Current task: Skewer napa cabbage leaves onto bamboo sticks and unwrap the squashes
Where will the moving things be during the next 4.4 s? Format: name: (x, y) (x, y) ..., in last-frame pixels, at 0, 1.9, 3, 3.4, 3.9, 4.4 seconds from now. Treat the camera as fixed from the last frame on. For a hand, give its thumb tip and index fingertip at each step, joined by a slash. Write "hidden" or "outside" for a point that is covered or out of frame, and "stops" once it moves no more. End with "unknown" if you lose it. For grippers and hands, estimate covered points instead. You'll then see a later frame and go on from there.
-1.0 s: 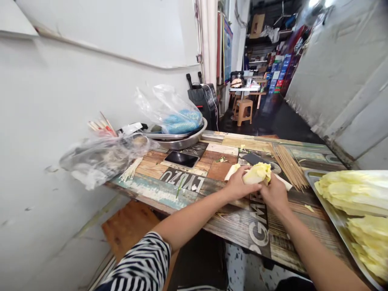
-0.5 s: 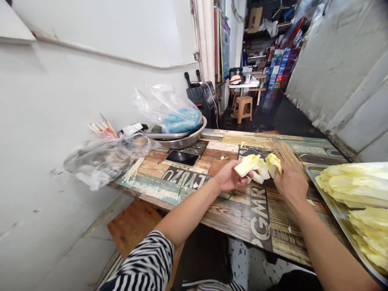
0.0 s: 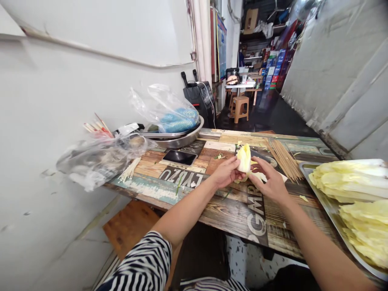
napa cabbage heart: (244, 158) (246, 162) (231, 154) (246, 160) (244, 161) (218, 150)
left hand: (244, 160)/(245, 161) (250, 170)/(248, 162) (227, 153)/(236, 157) (243, 161)/(248, 165) (249, 170)/(249, 169) (219, 155)/(218, 154)
right hand: (250, 174)/(252, 157) (251, 169)/(250, 168) (257, 168)/(256, 161) (248, 174)/(250, 160) (254, 176)/(250, 167) (266, 167)/(262, 157)

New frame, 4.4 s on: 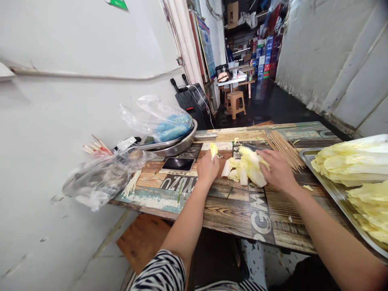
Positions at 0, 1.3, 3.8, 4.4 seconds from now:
napa cabbage heart: (213, 150) (207, 162) stops
bamboo skewer: hidden hidden (359, 259) (318, 236)
napa cabbage leaf: hidden hidden (261, 175) (299, 225)
napa cabbage leaf: (253, 158) (242, 177) stops
left hand: (215, 156)/(215, 155) (252, 174)/(253, 168) (269, 170)/(268, 168) (317, 222)/(305, 212)

